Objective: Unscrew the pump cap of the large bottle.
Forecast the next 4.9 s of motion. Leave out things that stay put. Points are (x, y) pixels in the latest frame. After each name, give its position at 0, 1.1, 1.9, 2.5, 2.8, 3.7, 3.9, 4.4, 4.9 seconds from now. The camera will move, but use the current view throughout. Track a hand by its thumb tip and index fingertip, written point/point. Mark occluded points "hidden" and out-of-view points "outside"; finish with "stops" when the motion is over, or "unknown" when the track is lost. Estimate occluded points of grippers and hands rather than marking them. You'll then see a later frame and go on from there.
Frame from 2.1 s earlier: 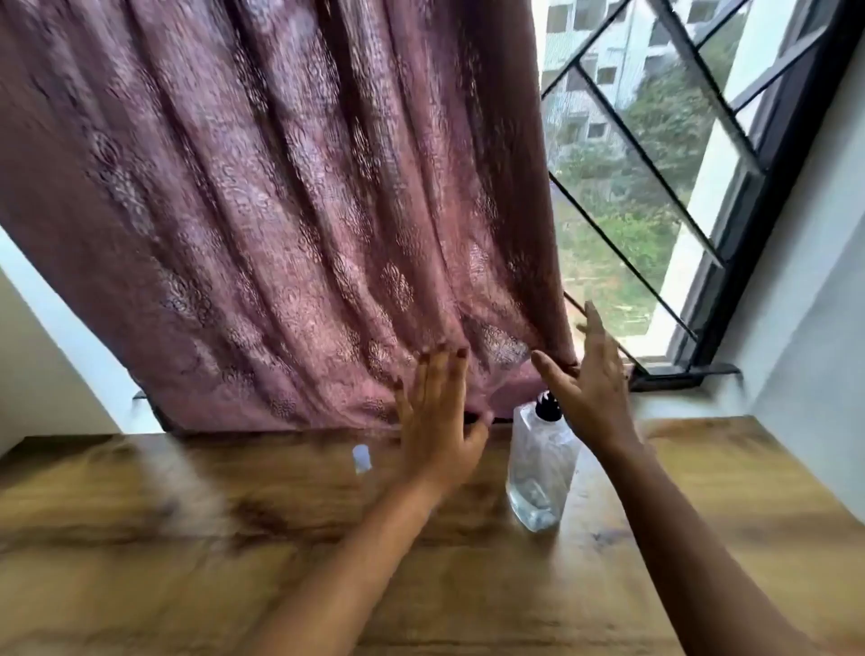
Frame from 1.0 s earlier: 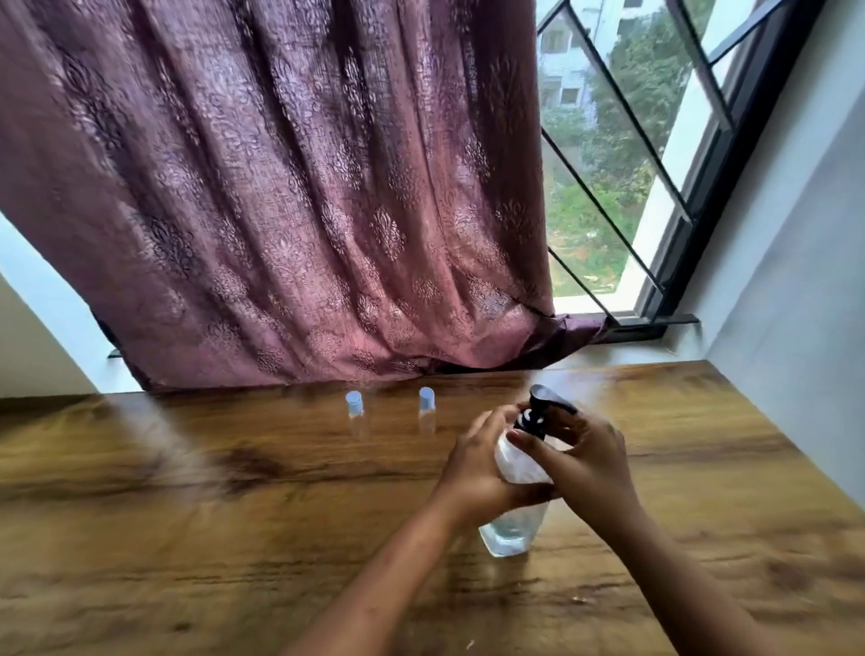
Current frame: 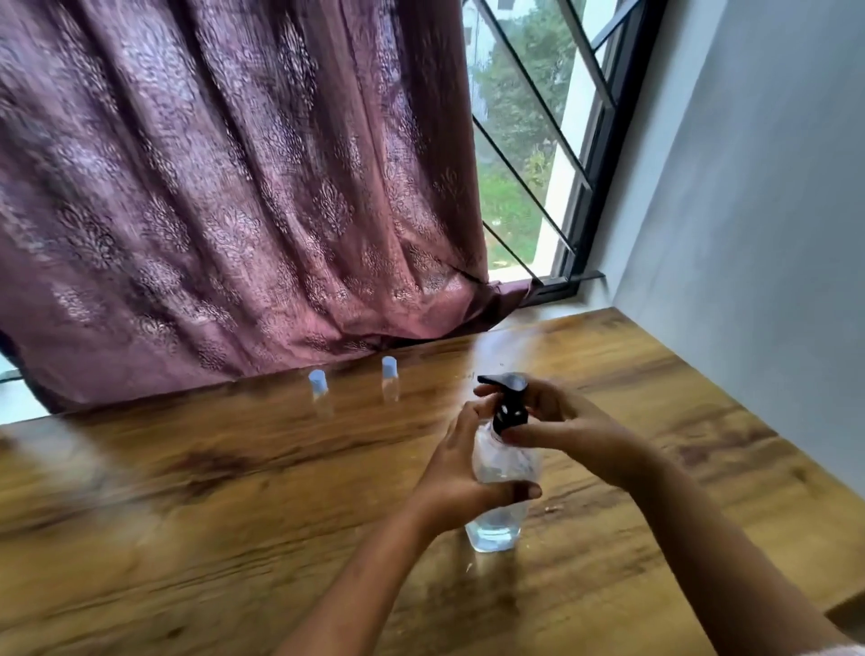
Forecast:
large clear plastic bottle: (501, 487) (554, 628) (523, 560) (525, 573) (529, 569) (519, 505) (513, 487) (516, 479) (516, 479)
black pump cap with tube: (511, 403) (562, 459) (528, 409) (538, 413) (538, 421) outside (763, 369) (567, 451) (556, 472)
left hand: (537, 488)/(509, 398) (584, 583)/(549, 499) (559, 560)/(508, 446) (564, 569)/(500, 472) (560, 564)/(498, 478) (561, 525)/(476, 415) (555, 514)/(468, 403) (447, 488)/(401, 417) (381, 455)/(349, 419)
right hand: (496, 436)/(476, 392) (556, 509)/(555, 489) (543, 455)/(526, 430) (518, 469)/(514, 448) (536, 466)/(527, 464) outside (717, 428)/(763, 403) (602, 495)/(559, 481) (600, 511)/(555, 505)

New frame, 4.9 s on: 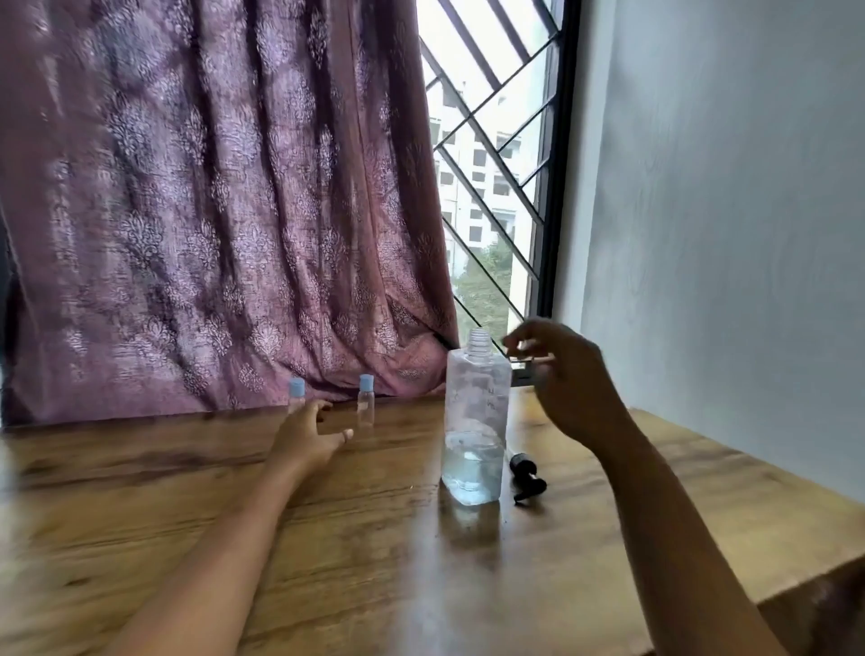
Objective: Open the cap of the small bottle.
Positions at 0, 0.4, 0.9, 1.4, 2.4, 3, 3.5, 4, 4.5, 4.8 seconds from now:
small clear bottle: (366, 408) (363, 407) (362, 402) (399, 432) (428, 460) stops
small blue cap: (366, 383) (364, 383) (360, 383) (404, 400) (436, 420) stops
left hand: (355, 432)/(327, 404) (339, 435)/(320, 410) (360, 432)/(347, 400) (390, 450)/(374, 413) (450, 457)/(437, 438) (449, 467)/(451, 421) (441, 464)/(426, 437) (440, 461)/(429, 434) stops
right hand: (551, 379)/(508, 352) (369, 405)/(359, 382) (351, 400)/(364, 369) (396, 419)/(399, 388) (425, 431)/(424, 418) (405, 416)/(405, 415) (417, 430)/(422, 416) (419, 425)/(420, 421) (418, 428)/(419, 412) (411, 433)/(421, 413)

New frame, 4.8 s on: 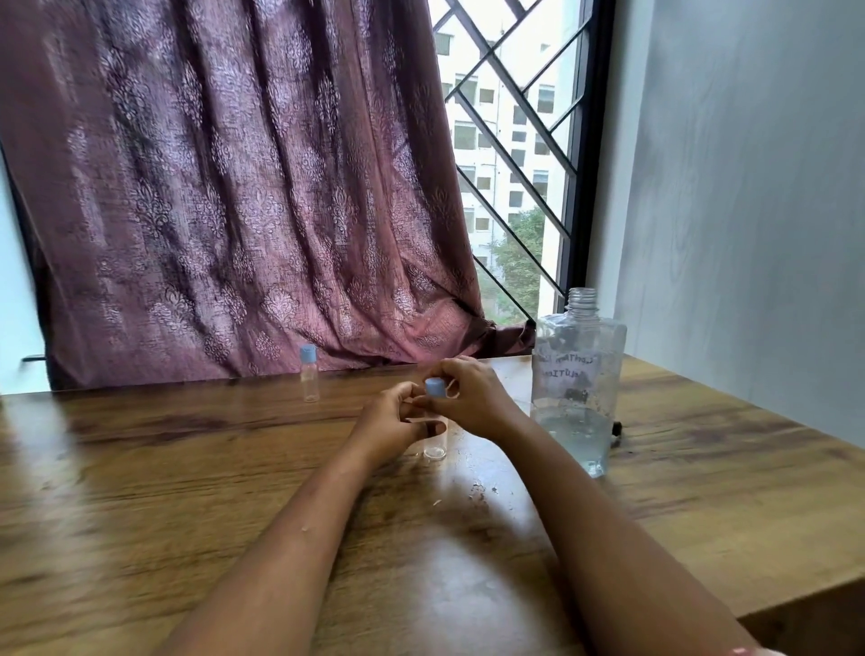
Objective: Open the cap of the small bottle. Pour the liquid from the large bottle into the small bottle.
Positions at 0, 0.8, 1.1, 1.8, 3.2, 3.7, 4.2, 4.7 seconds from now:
large clear plastic bottle: (577, 388) (577, 388) (577, 388) (577, 388) (577, 388) (618, 394) (532, 377) (535, 397)
small clear bottle: (435, 430) (435, 430) (435, 431) (438, 426) (455, 422) (453, 425) (442, 423) (443, 425)
small blue cap: (435, 387) (439, 386) (438, 386) (452, 356) (468, 424) stops
left hand: (446, 428)/(436, 401) (444, 430)/(437, 402) (445, 426)/(439, 395) (447, 426)/(438, 402) (462, 426)/(454, 396) (461, 425)/(452, 401) (453, 422)/(443, 402) (453, 422)/(444, 395)
right hand: (411, 399)/(423, 379) (416, 397)/(420, 377) (425, 394)/(419, 384) (440, 362)/(443, 349) (575, 323)/(596, 313) (573, 352)/(659, 337) (494, 387)/(530, 328) (523, 426)/(516, 357)

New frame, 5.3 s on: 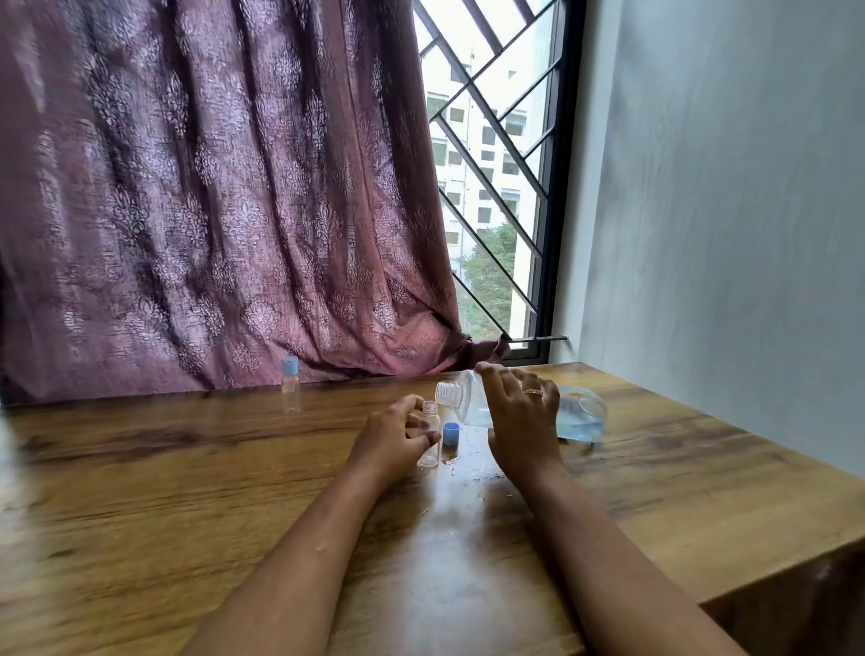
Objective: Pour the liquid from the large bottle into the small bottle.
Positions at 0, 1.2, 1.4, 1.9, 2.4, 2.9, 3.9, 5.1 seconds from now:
right hand: (506, 437)/(482, 374) (512, 427)/(478, 368) (514, 423)/(479, 369) (513, 417)/(479, 368) (512, 410)/(477, 366) stops

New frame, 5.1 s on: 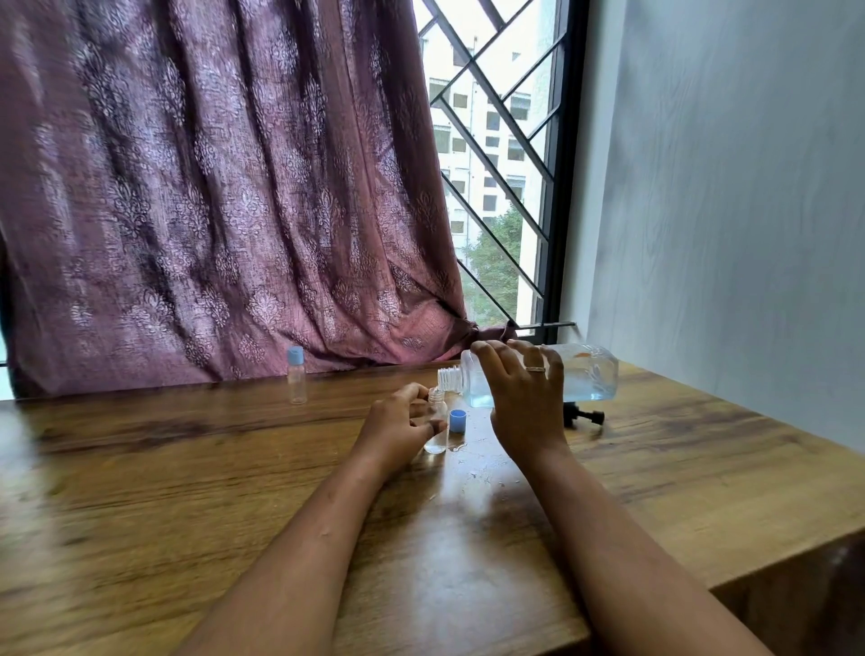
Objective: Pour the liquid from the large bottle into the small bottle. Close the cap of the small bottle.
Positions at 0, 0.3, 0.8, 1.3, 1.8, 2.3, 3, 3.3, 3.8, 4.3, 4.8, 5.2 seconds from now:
large clear plastic bottle: (532, 376) (532, 376) (533, 376) (533, 375) (534, 375) (533, 376) (514, 377) (522, 376) (531, 371) stops
small blue cap: (458, 421) (458, 421) (458, 421) (458, 421) (458, 421) (458, 421) (458, 421) (458, 421) (458, 421) (456, 420) (468, 389) (447, 386)
right hand: (517, 394)/(480, 352) (517, 394)/(480, 351) (517, 393)/(480, 350) (518, 395)/(480, 352) (518, 398)/(480, 351) (518, 397)/(481, 350) (482, 365)/(532, 320) (491, 360)/(554, 316) (510, 364)/(574, 317) (462, 428)/(443, 394) (457, 403)/(456, 379) (441, 385)/(440, 380)

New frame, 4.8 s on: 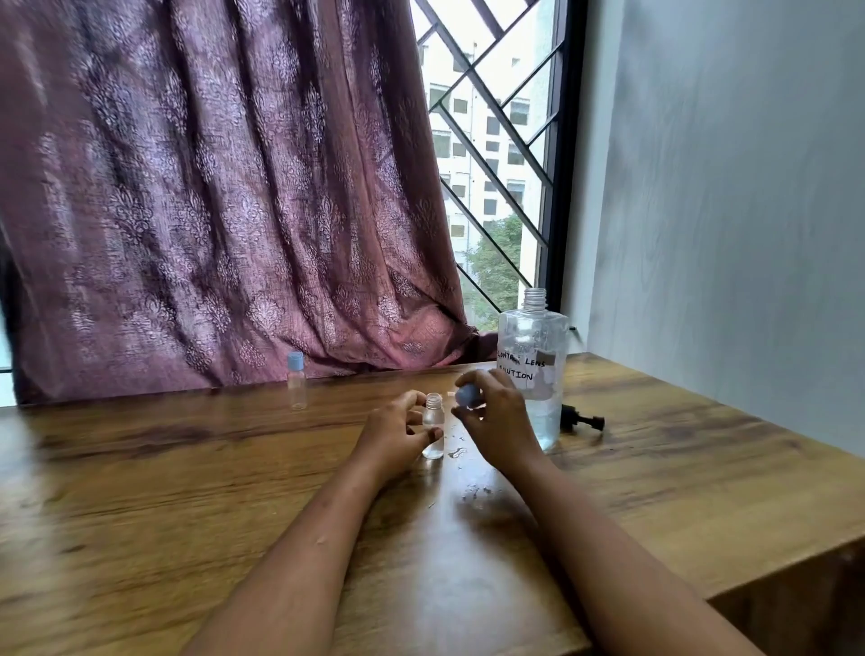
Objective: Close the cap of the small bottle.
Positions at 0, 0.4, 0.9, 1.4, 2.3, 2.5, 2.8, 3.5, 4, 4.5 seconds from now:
small clear bottle: (432, 426) (442, 430) (442, 433) (442, 432) (445, 432) (443, 434) (444, 433) (440, 436) (428, 397) (411, 385)
small blue cap: (468, 395) (446, 392) (443, 398) (444, 397) (454, 402) (444, 398) (446, 397) (442, 399) (429, 369) (413, 359)
left hand: (442, 431)/(432, 404) (450, 433)/(444, 410) (449, 433)/(445, 404) (450, 434)/(444, 411) (450, 438)/(444, 414) (451, 437)/(444, 417) (454, 433)/(446, 418) (457, 438)/(444, 419) (358, 418)/(353, 403) (302, 405)/(292, 391)
right hand: (457, 409)/(455, 385) (441, 391)/(440, 386) (444, 398)/(426, 385) (439, 421)/(442, 368) (441, 430)/(443, 375) (436, 413)/(433, 375) (436, 408)/(464, 385) (420, 418)/(434, 400) (415, 398)/(429, 375) (389, 384)/(434, 348)

